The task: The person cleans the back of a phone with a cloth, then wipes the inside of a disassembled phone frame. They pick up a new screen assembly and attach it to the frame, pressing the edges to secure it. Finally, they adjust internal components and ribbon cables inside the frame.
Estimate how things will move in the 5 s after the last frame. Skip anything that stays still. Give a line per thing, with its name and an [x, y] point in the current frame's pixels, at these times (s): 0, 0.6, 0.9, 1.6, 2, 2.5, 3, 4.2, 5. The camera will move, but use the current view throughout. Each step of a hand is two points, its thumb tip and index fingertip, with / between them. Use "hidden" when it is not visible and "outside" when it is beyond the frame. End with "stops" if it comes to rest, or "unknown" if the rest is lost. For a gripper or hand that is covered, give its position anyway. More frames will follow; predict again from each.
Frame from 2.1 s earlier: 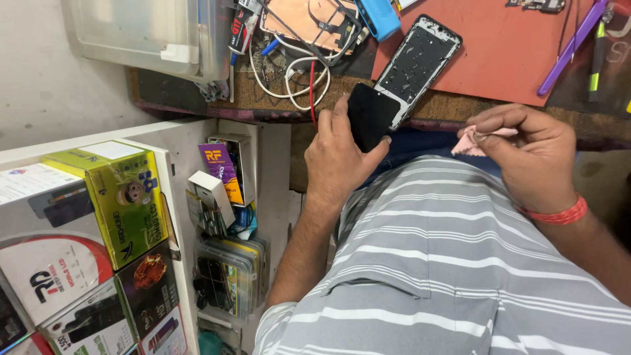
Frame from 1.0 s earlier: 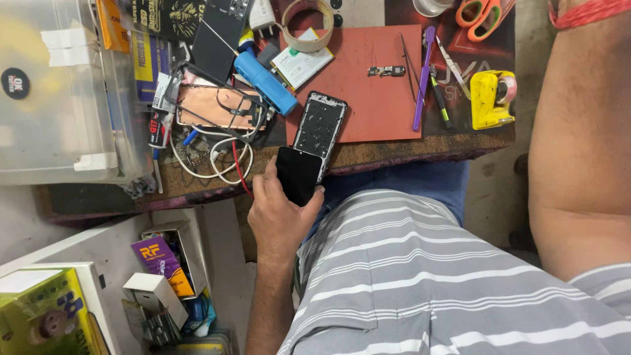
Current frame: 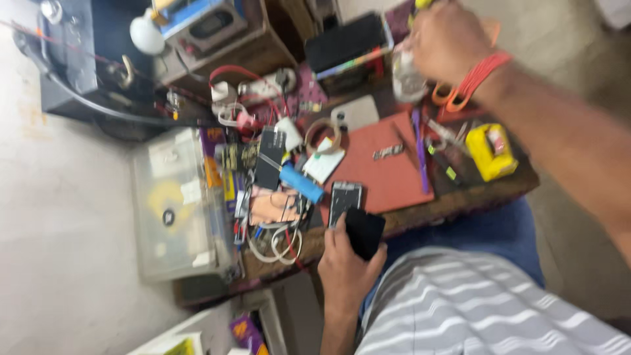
black phone screen panel: [363, 235] [379, 236] [379, 237] [398, 271] [403, 276] [399, 276] [400, 275] [276, 219] [278, 231]
pink cleaning cloth: hidden [404, 48] [412, 118] [428, 264] [429, 271] [432, 281] [420, 265] [445, 225] [403, 234]
left hand: [383, 246]/[342, 213] [400, 249]/[359, 212] [394, 257]/[351, 222] [412, 293]/[375, 252] [419, 304]/[380, 252] [413, 299]/[377, 252] [410, 299]/[376, 254] [293, 222]/[250, 220] [390, 237]/[392, 236]

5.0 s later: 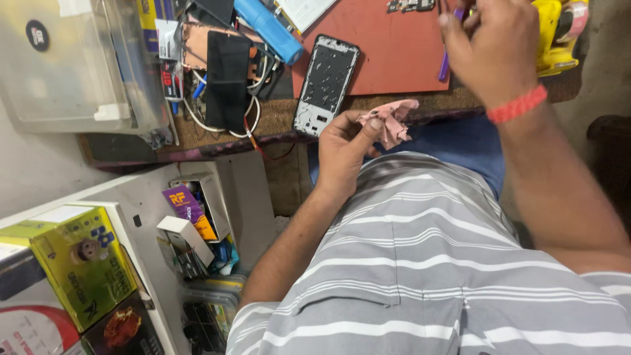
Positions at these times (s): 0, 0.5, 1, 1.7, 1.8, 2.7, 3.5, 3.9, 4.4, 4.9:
pink cleaning cloth: [392, 120] [388, 127] [400, 136] [406, 95] [417, 91] [425, 141] [408, 112] [400, 72] [386, 49] [362, 49]
black tweezers: [440, 15] [446, 42] [456, 106] [474, 138] [477, 135] [449, 154] [399, 118] [381, 88] [378, 68] [348, 62]
left hand: [376, 122]/[377, 121] [377, 131]/[378, 123] [395, 148]/[395, 133] [442, 121]/[448, 124] [448, 112]/[456, 115] [433, 141]/[436, 117] [413, 134]/[418, 117] [387, 139]/[369, 100] [327, 135]/[291, 94] [317, 136]/[290, 94]
right hand: [447, 27]/[459, 21] [482, 22]/[475, 26] [447, 116]/[460, 99] [474, 118]/[497, 129] [476, 120]/[496, 125] [466, 157]/[460, 159] [424, 132]/[428, 128] [409, 87]/[427, 90] [412, 58]/[406, 50] [397, 58]/[384, 53]

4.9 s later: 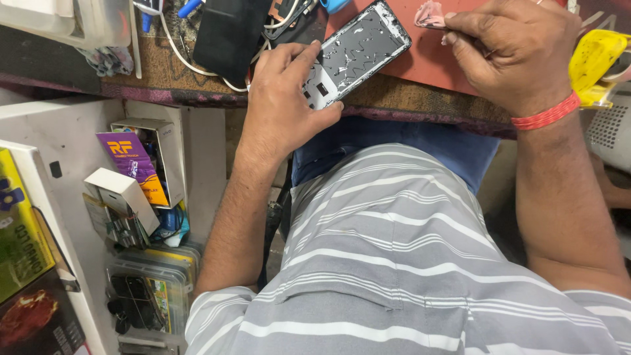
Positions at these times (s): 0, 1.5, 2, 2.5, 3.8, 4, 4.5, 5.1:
pink cleaning cloth: [431, 16] [442, 26] [442, 26] [442, 26] [439, 22] [426, 22] [415, 23] [433, 22]
black tweezers: [456, 30] [427, 40] [427, 42] [425, 41] [462, 35] [448, 24] [425, 20] outside
right hand: [463, 41]/[455, 30] [460, 44]/[443, 44] [458, 43]/[446, 44] [454, 44]/[442, 44] [454, 27]/[455, 20] [424, 23]/[430, 24] [406, 31]/[414, 26] [421, 30]/[436, 33]

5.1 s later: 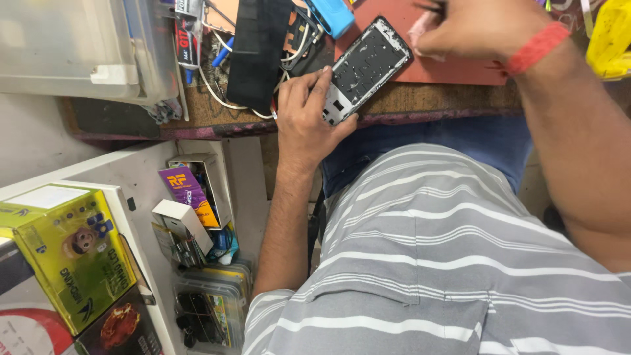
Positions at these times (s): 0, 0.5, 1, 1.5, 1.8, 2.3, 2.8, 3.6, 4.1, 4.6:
disassembled phone frame: [364, 72] [359, 73] [357, 72] [356, 74] [358, 73] [360, 73] [359, 72] [352, 72] [349, 73] [343, 57]
pink cleaning cloth: [426, 30] [525, 13] [507, 20] [480, 31] stops
black tweezers: [430, 6] [451, 12] [476, 18] [505, 26] [423, 45] [416, 44] [414, 42] [411, 45] [455, 44] [500, 44]
left hand: [350, 116]/[328, 68] [349, 116]/[324, 69] [346, 116]/[323, 71] [345, 116]/[323, 70] [344, 116]/[323, 69] [345, 115]/[324, 68] [343, 115]/[325, 67] [340, 114]/[320, 66] [338, 115]/[318, 69] [330, 114]/[313, 56]
right hand: [423, 35]/[440, 35] [527, 12]/[525, 33] [528, 5]/[527, 26] [494, 38]/[491, 27] [431, 53]/[431, 47] [436, 46]/[432, 45] [428, 46]/[428, 44] [424, 48]/[419, 38] [502, 18]/[502, 28] [478, 43]/[489, 32]

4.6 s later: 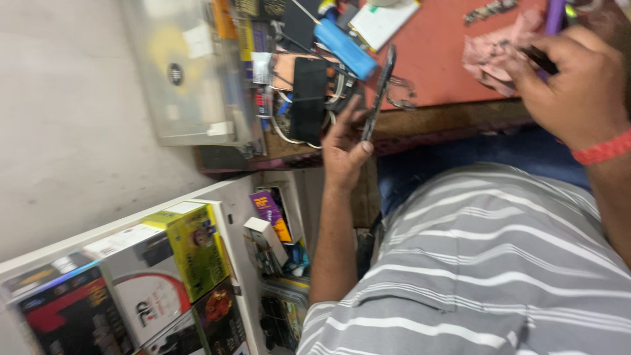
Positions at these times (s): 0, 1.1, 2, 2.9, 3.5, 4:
disassembled phone frame: [380, 95] [390, 103] [382, 109] [388, 110] [384, 116] [383, 127]
black tweezers: [537, 58] [414, 145] [411, 126] [406, 120] [434, 149] hidden
left hand: [370, 143]/[357, 97] [365, 141]/[394, 117] [356, 149]/[391, 118] [365, 145]/[403, 122] [369, 159]/[396, 106] [376, 175]/[393, 134]
right hand: [512, 61]/[522, 50] [392, 140]/[424, 112] [388, 110]/[387, 79] [389, 105]/[390, 82] [400, 135]/[403, 103] [471, 102]/[479, 81]

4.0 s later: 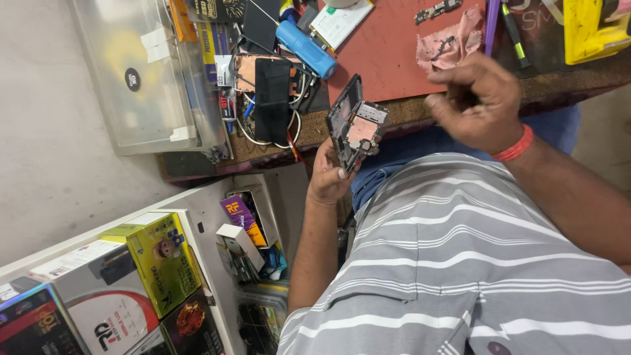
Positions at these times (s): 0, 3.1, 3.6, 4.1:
disassembled phone frame: [347, 125] [334, 122] [320, 114] [349, 112]
left hand: [344, 173]/[358, 131] [336, 167]/[353, 120] [319, 156]/[343, 108] [336, 152]/[372, 109]

